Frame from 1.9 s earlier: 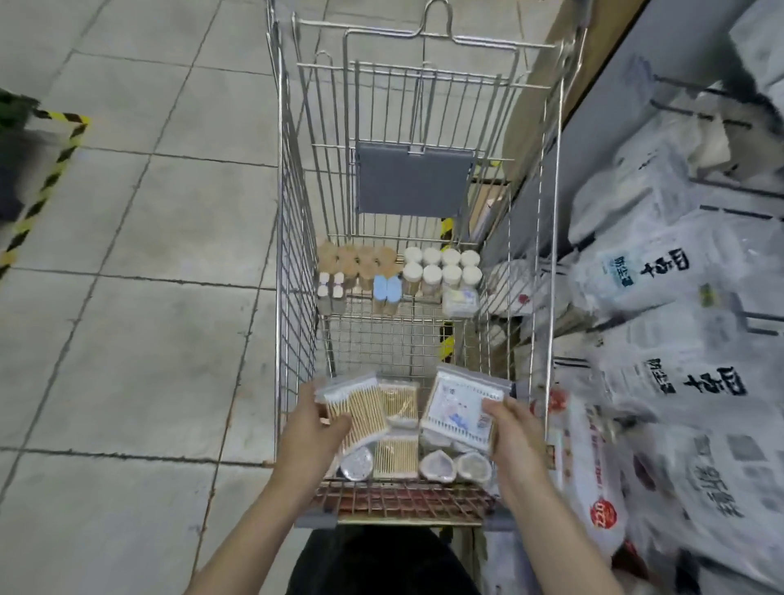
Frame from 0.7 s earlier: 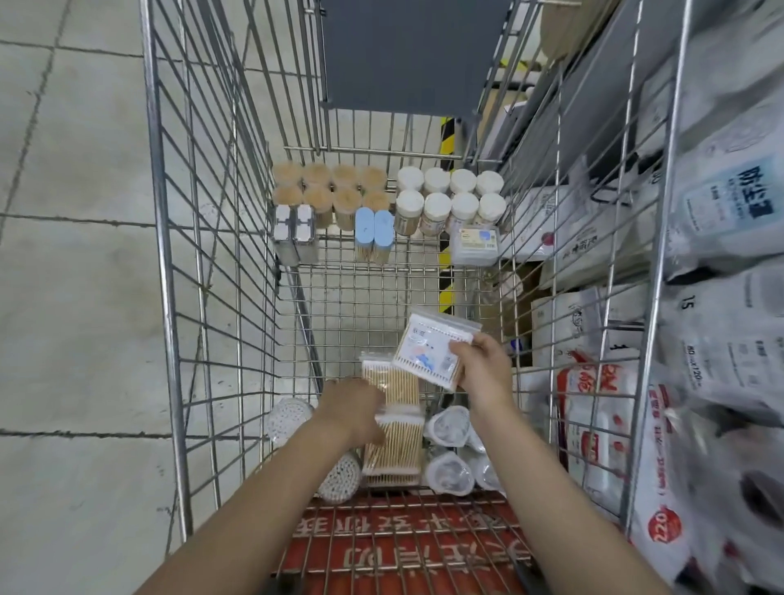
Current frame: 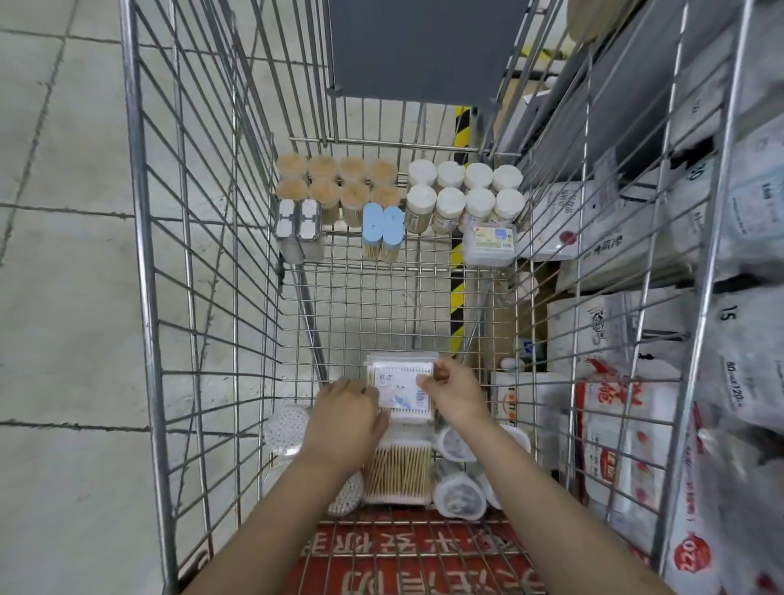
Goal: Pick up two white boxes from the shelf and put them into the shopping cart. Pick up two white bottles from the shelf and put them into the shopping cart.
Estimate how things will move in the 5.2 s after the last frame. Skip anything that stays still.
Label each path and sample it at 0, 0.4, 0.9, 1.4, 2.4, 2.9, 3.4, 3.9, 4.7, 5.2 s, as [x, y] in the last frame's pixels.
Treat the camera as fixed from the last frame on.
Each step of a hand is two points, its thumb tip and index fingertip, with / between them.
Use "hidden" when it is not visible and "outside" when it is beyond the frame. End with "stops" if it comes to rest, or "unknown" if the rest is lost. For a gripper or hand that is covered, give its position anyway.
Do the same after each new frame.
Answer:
left hand: [388, 401]/[373, 395] [378, 386]/[364, 401] [368, 380]/[358, 399] [302, 525]/[322, 462] unknown
right hand: [418, 375]/[421, 372] [414, 378]/[419, 389] [423, 381]/[427, 390] outside/[509, 584] unknown

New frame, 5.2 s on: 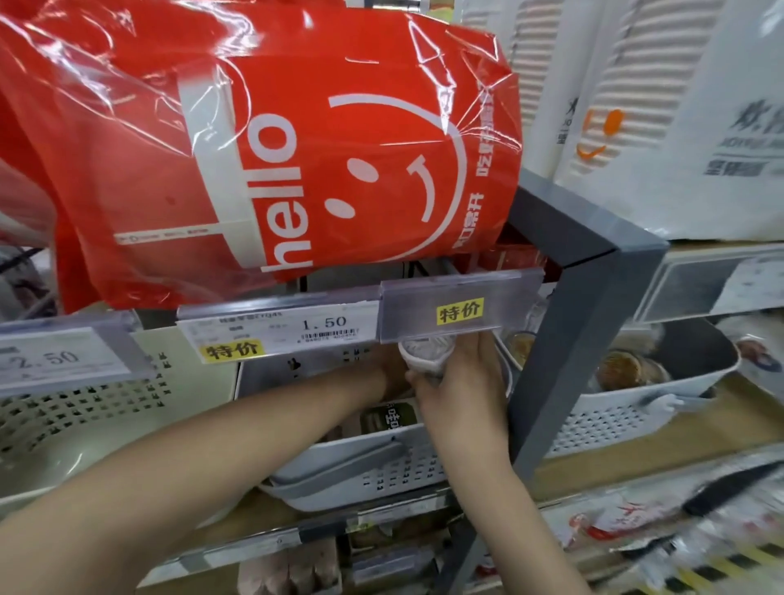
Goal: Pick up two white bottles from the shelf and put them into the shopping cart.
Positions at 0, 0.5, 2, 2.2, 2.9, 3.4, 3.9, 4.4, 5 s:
white plastic bottle: hidden [377, 348] hidden hidden hidden outside outside outside outside
white plastic bottle: [426, 355] [429, 349] hidden hidden outside outside outside outside outside
left hand: [412, 358]/[418, 372] [371, 379]/[373, 343] unknown

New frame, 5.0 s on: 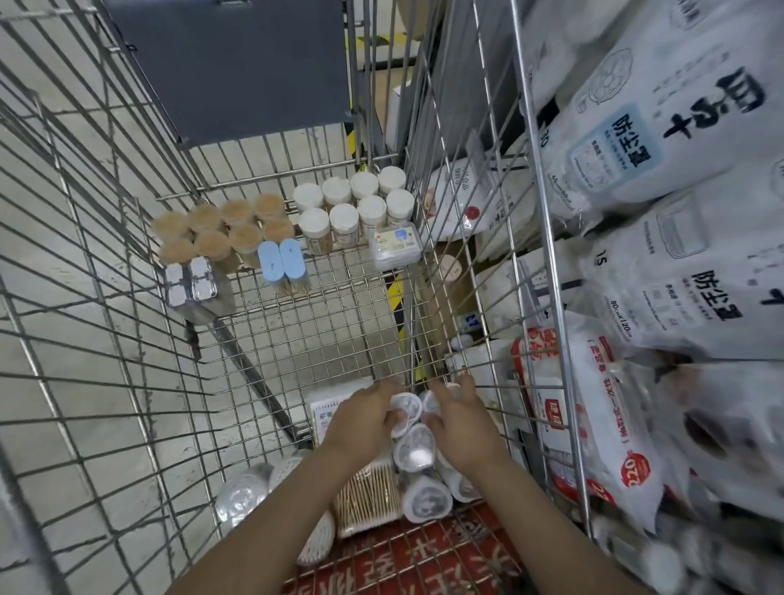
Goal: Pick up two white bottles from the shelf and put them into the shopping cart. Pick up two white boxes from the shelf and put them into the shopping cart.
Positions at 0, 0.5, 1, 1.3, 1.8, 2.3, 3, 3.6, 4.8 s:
left hand: [402, 406]/[406, 381] [397, 404]/[400, 378] [389, 401]/[396, 378] [354, 452]/[358, 422] outside unknown
right hand: [426, 410]/[429, 375] [424, 408]/[450, 365] [429, 421]/[449, 391] [436, 479]/[436, 445] outside unknown

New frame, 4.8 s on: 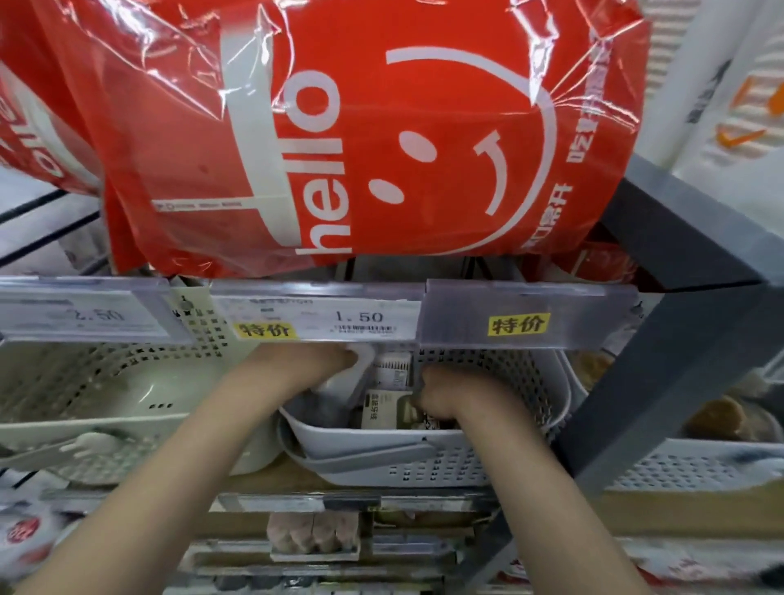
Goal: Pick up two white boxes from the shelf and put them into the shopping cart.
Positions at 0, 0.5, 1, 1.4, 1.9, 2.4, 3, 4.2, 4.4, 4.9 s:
small white plastic box: [345, 374] [299, 352] [257, 371] [182, 465] outside hidden hidden outside outside outside
small white box with yellow label: hidden hidden [337, 379] [342, 391] outside outside outside outside outside outside
left hand: [361, 351]/[344, 350] [281, 313]/[283, 304] [229, 347]/[223, 326] [137, 465]/[141, 426] outside unknown
right hand: [414, 397]/[417, 394] [321, 431]/[317, 397] [331, 386]/[330, 350] [352, 410]/[367, 383] outside outside outside outside outside outside

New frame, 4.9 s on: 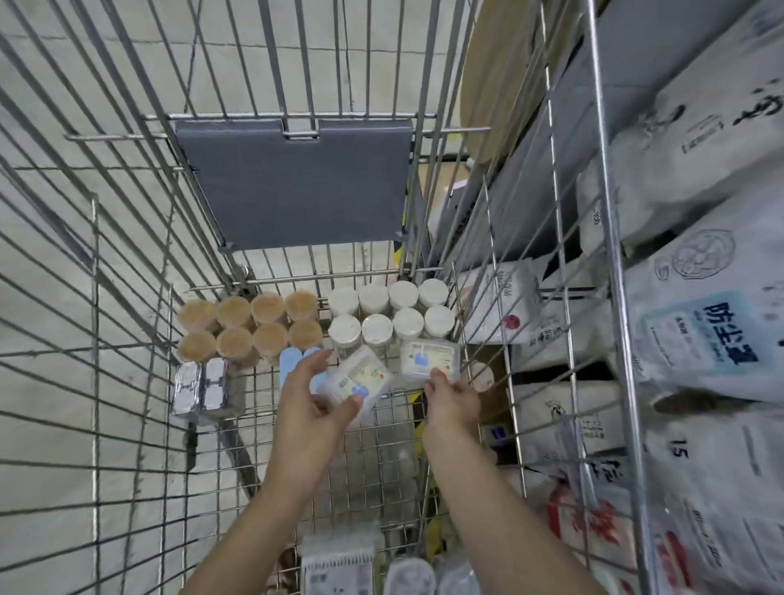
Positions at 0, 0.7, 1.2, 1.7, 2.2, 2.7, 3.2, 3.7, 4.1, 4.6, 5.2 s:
small white plastic box: [359, 382] [428, 348] stops
left hand: [360, 392]/[336, 348] [416, 342]/[400, 336] [414, 356]/[402, 349] [300, 504]/[310, 492] unknown
right hand: [431, 372]/[440, 372] [448, 374]/[436, 375] [451, 380]/[434, 381] [391, 506]/[384, 496] outside unknown

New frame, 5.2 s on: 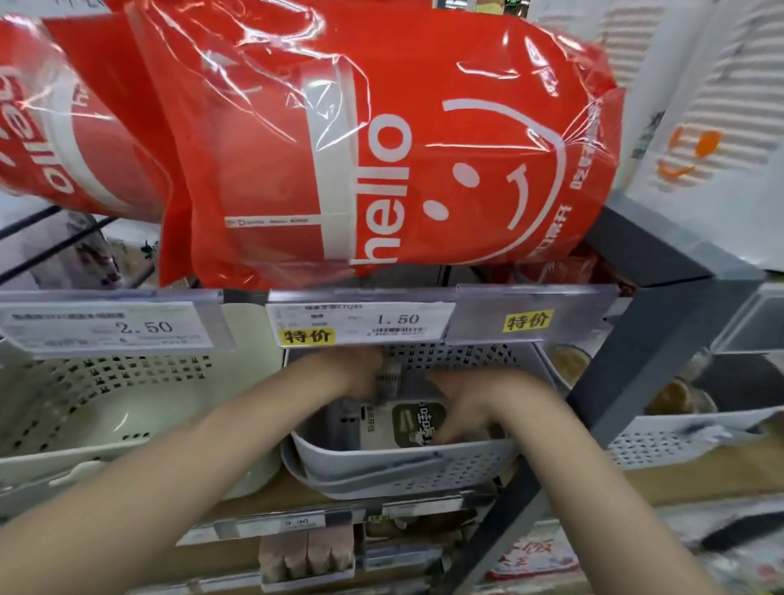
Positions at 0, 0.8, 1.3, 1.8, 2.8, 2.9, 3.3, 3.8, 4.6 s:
white-labelled cotton swab pack: [385, 379] hidden hidden [370, 371] [334, 350] [282, 378] outside hidden hidden
white-labelled cotton swab pack: hidden [382, 462] [353, 462] [376, 450] [416, 403] [385, 427] outside hidden outside
right hand: [426, 440]/[419, 384] [391, 436]/[372, 390] [363, 440]/[368, 446] [380, 461]/[379, 451] [445, 405]/[431, 379] [412, 442]/[402, 409] outside unknown

